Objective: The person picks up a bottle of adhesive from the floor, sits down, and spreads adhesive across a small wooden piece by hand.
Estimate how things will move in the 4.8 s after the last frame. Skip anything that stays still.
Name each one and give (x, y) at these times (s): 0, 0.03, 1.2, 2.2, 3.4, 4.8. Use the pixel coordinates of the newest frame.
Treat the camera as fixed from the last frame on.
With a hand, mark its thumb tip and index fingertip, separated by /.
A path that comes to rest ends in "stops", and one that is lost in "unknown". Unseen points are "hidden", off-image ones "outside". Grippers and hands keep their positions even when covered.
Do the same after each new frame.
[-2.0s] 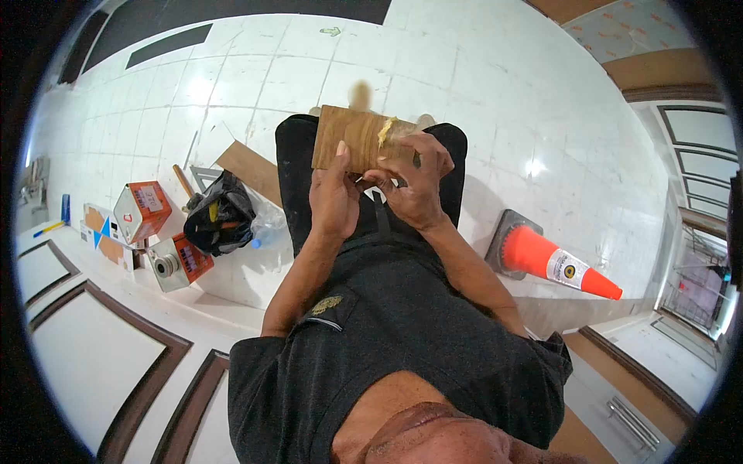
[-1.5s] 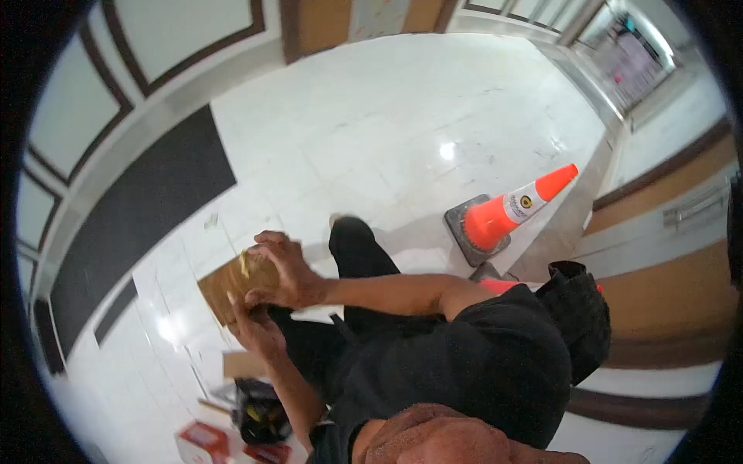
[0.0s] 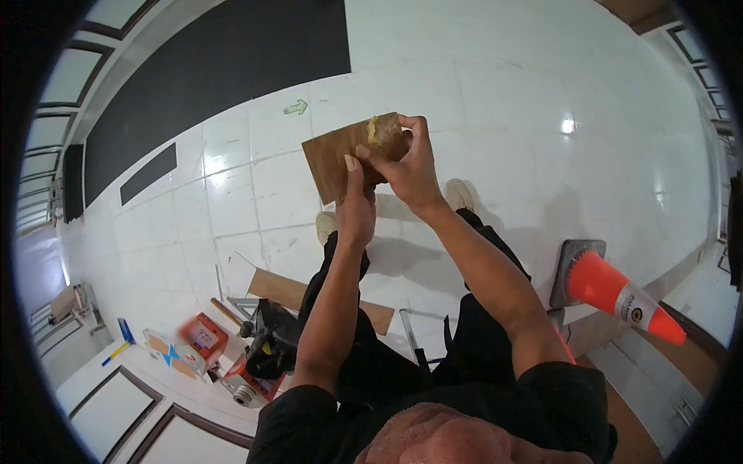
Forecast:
small wood-grain board piece: (352, 155) (351, 154) (361, 155) (344, 153) (388, 410) (510, 376)
left hand: (345, 159)/(361, 149) (345, 159)/(360, 150) (363, 162)/(368, 164) (328, 154)/(344, 144) (392, 433)/(392, 407) (507, 397)/(503, 364)
right hand: (368, 147)/(390, 121) (368, 146)/(390, 120) (381, 129)/(396, 120) (408, 109)/(398, 121) (461, 378)/(436, 387) (531, 388)/(487, 372)

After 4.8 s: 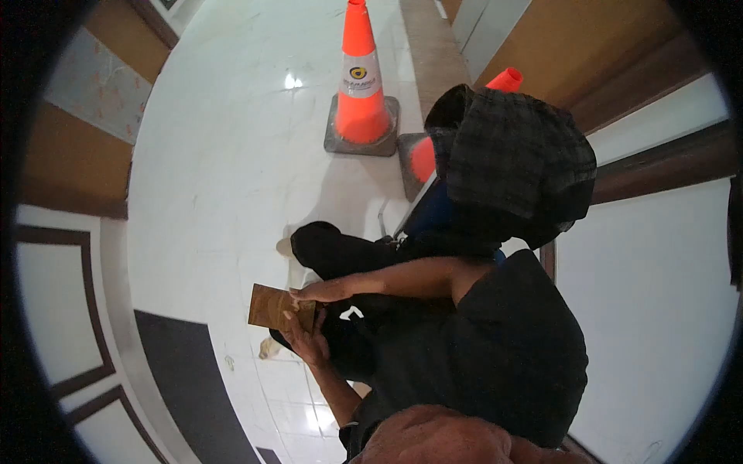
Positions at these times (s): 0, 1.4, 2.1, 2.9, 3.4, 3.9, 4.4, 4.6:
small wood-grain board piece: (281, 309) (286, 405) (292, 403) (248, 422) (262, 400) (255, 404) (265, 415) (267, 426)
left hand: (294, 313)/(284, 307) (294, 418)/(292, 399) (298, 412)/(301, 397) (256, 439)/(226, 400) (306, 412)/(284, 384) (317, 438)/(284, 415) (322, 447)/(306, 424) (323, 446)/(309, 421)
right hand: (292, 291)/(297, 314) (320, 408)/(295, 403) (339, 417)/(310, 409) (340, 421)/(294, 408) (360, 423)/(339, 415) (365, 450)/(365, 436) (383, 448)/(385, 437) (378, 443)/(384, 443)

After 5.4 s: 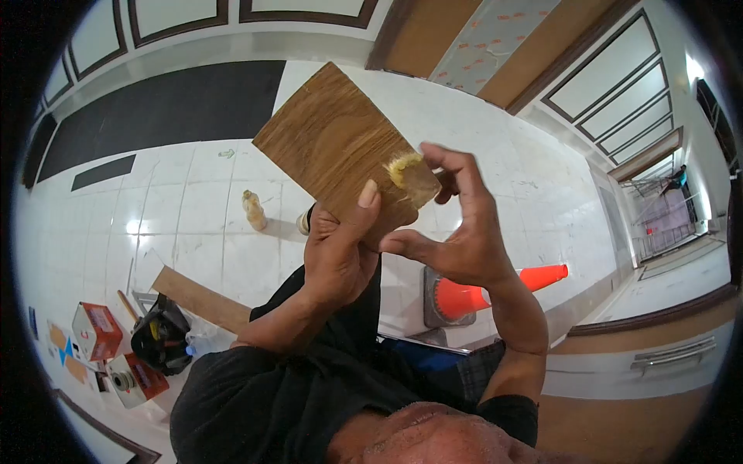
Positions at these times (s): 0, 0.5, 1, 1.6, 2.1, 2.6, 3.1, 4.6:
small wood-grain board piece: (345, 151) (374, 169) (387, 161) (393, 174) (379, 168) (401, 178) (420, 205) (419, 210)
left hand: (366, 192)/(374, 163) (368, 201)/(374, 170) (358, 198)/(374, 171) (374, 205)/(380, 183) (381, 201)/(386, 181) (261, 193)/(354, 148) (414, 236)/(416, 212) (428, 236)/(401, 175)
right hand: (386, 242)/(427, 151) (427, 221)/(432, 175) (448, 219)/(459, 186) (474, 208)/(489, 142) (453, 187)/(472, 141) (452, 184)/(462, 147) (437, 184)/(461, 141) (441, 169)/(441, 146)

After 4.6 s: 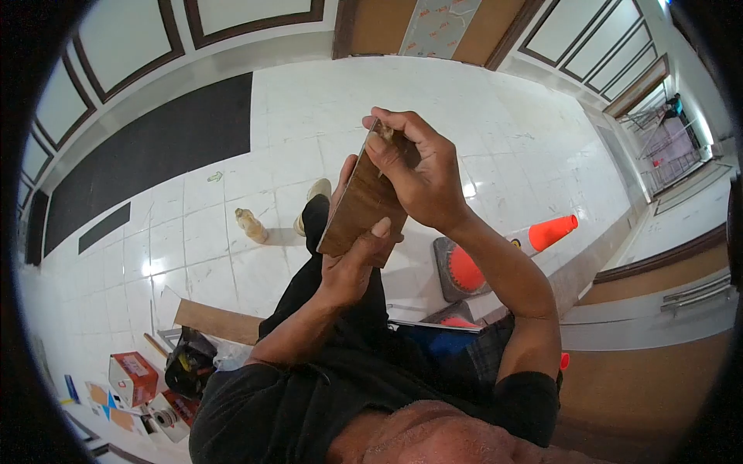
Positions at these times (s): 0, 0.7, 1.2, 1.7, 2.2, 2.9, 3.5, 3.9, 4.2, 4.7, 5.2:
small wood-grain board piece: (367, 195) (369, 189) (378, 201) (370, 196) (351, 190) (361, 195) (346, 188) (334, 188) (357, 190) (378, 225) (394, 226)
left hand: (383, 220)/(346, 162) (376, 220)/(371, 194) (393, 235)/(371, 189) (382, 234)/(367, 190) (337, 233)/(349, 195) (364, 225)/(362, 183) (339, 221)/(354, 186) (313, 220)/(336, 179) (310, 231)/(344, 205) (308, 211)/(360, 184) (355, 219)/(390, 187)
right hand: (373, 146)/(376, 121) (379, 141)/(382, 124) (383, 131)/(387, 131) (381, 125)/(379, 130) (377, 137)/(371, 121) (392, 118)/(383, 129) (376, 141)/(375, 124) (386, 131)/(372, 108) (388, 131)/(384, 103) (364, 182)/(391, 162) (381, 147)/(386, 161)

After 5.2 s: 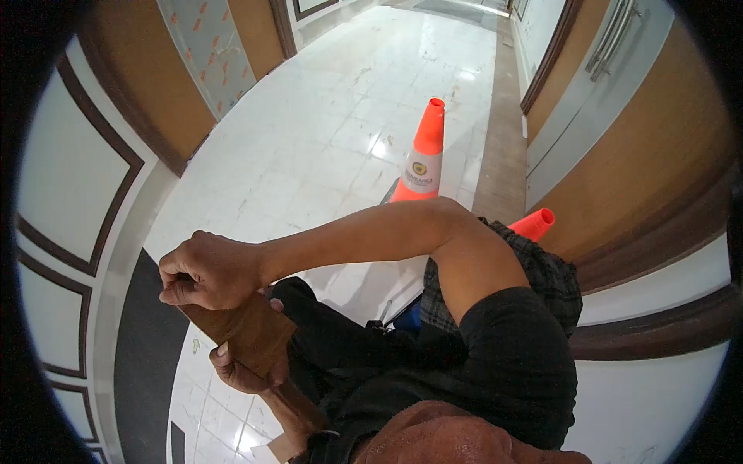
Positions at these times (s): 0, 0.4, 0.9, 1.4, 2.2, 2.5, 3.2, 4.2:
small wood-grain board piece: (240, 322) (235, 326) (217, 341) (222, 344) (219, 342) (215, 335) (220, 334) (226, 330)
left hand: (216, 345)/(224, 292) (214, 350)/(221, 296) (207, 363)/(218, 300) (226, 364)/(228, 302) (223, 360)/(217, 300) (219, 360)/(216, 295) (228, 358)/(215, 294) (222, 359)/(224, 298)
right hand: (164, 312)/(188, 298) (165, 323)/(152, 287) (169, 304)/(136, 273) (170, 333)/(144, 279) (180, 329)/(136, 280) (168, 306)/(140, 250) (180, 329)/(144, 268) (191, 325)/(140, 257)

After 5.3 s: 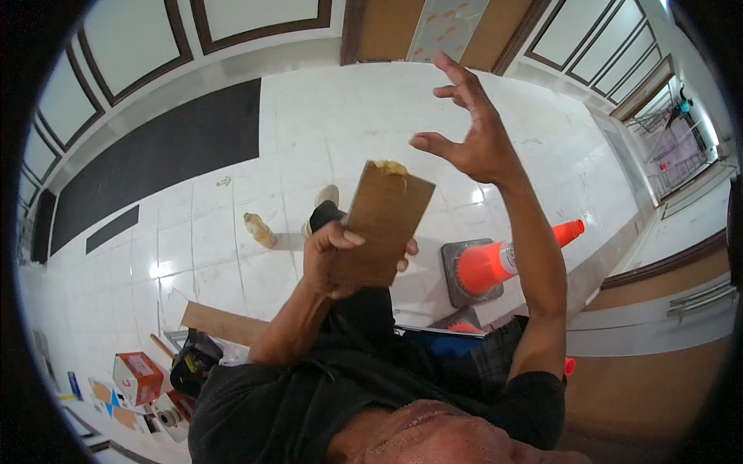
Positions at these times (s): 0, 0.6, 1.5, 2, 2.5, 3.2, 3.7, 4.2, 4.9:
small wood-grain board piece: (384, 225) (377, 223) (365, 221) (351, 201) (343, 192) (342, 198) (351, 207) (327, 200) (345, 210)
left hand: (354, 237)/(406, 215) (354, 222)/(401, 200) (362, 250)/(369, 176) (361, 241)/(337, 159) (386, 219)/(318, 144) (378, 224)/(315, 150) (371, 229)/(310, 151) (371, 237)/(308, 147) (365, 236)/(308, 153)
right hand: (414, 150)/(439, 60) (379, 179)/(375, 141) (373, 158)/(368, 163) (359, 188)/(357, 174) (367, 183)/(374, 172) (353, 223)/(352, 206) (391, 205)/(401, 144) (384, 205)/(384, 148) (380, 200)/(363, 198)

